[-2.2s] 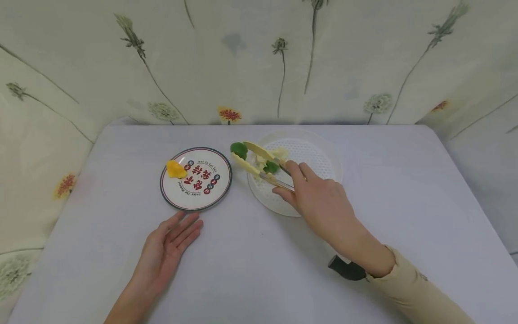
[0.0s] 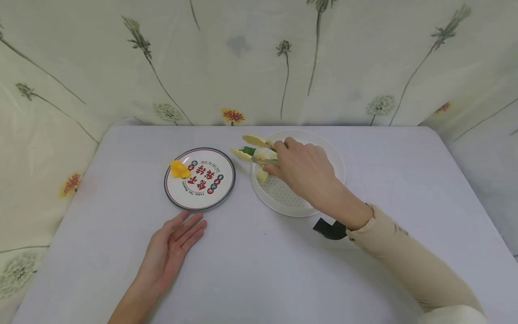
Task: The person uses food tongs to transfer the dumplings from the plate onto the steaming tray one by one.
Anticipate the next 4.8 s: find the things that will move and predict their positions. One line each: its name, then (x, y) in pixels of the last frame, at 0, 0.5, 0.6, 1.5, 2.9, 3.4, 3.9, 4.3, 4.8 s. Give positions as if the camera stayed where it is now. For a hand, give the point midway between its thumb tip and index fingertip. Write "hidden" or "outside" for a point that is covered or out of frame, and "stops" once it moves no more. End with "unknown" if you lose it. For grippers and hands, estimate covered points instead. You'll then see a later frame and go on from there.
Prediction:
yellow-tipped metal food tongs: (265, 154) (257, 150) (255, 149) (256, 148) (299, 147) (322, 159) (319, 161) (289, 160) (258, 172)
green dumpling: (248, 151) (248, 151) (247, 151) (245, 146) (274, 138) (300, 149) (297, 158) stops
right hand: (285, 166) (278, 161) (276, 161) (278, 158) (314, 159) (336, 168) (332, 168) (305, 169) (278, 179)

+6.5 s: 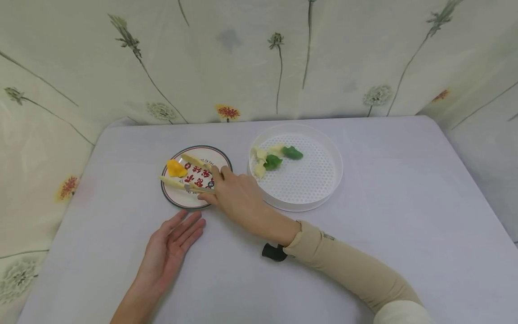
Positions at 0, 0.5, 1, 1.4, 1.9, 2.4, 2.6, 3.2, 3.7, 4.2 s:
yellow-tipped metal food tongs: (199, 179) (202, 177) (203, 178) (207, 174) (227, 174) (268, 174) (286, 175) (320, 184) stops
orange-yellow dumpling: (176, 168) (179, 166) (179, 167) (182, 163) (201, 161) (238, 156) (255, 154) (291, 162) (292, 167) (291, 168)
right hand: (219, 181) (222, 183) (221, 180) (227, 180) (247, 180) (286, 183) (303, 183) (335, 191) (334, 194) (340, 192)

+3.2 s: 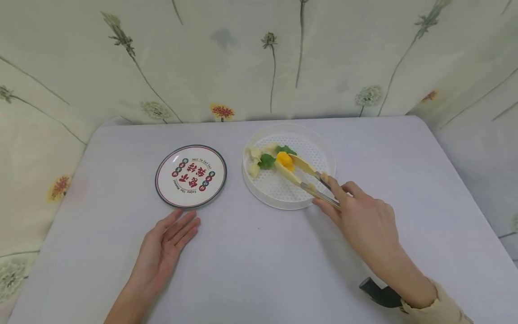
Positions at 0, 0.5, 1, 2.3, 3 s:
yellow-tipped metal food tongs: (312, 182) (312, 184) (316, 181) (230, 201) (221, 196)
right hand: (327, 189) (327, 191) (332, 189) (252, 205) (239, 198)

